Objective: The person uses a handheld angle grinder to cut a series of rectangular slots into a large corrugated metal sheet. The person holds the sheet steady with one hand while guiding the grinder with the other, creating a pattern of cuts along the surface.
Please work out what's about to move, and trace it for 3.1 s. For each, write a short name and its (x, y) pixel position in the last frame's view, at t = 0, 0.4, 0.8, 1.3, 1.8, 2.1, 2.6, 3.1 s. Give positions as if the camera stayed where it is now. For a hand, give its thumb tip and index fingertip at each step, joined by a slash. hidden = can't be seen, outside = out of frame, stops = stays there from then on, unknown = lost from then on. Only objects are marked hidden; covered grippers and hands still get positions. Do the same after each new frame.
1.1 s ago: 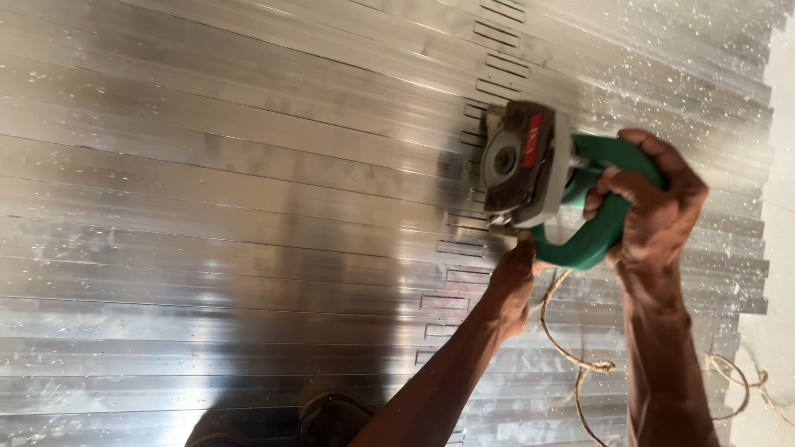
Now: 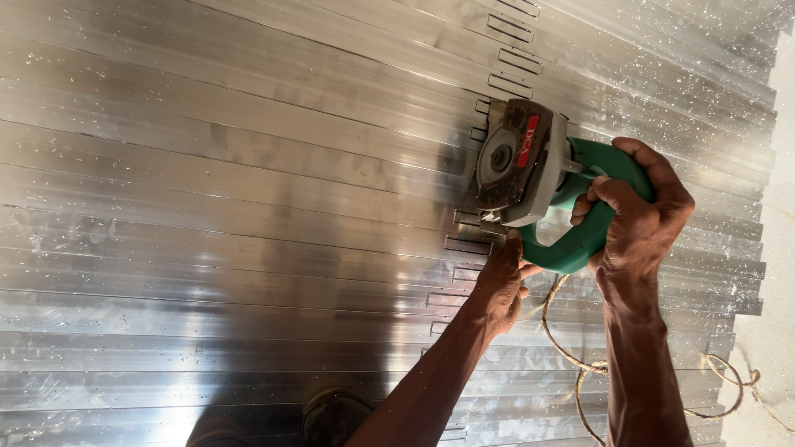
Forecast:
green handheld power cutter: (551, 178) (548, 176) (561, 160) (560, 159) (559, 161) (567, 166) (612, 173) (614, 171)
left hand: (512, 231)/(530, 240) (509, 231)/(529, 241) (517, 217)/(543, 232) (511, 214)/(537, 236) (512, 217)/(533, 235) (519, 220)/(554, 243) (563, 228)/(594, 248) (563, 222)/(598, 242)
right hand: (603, 184)/(610, 146) (599, 185)/(607, 147) (618, 159)/(621, 119) (613, 163)/(618, 124) (608, 166)/(616, 125) (624, 167)/(628, 127) (673, 180)/(675, 139) (675, 180)/(683, 135)

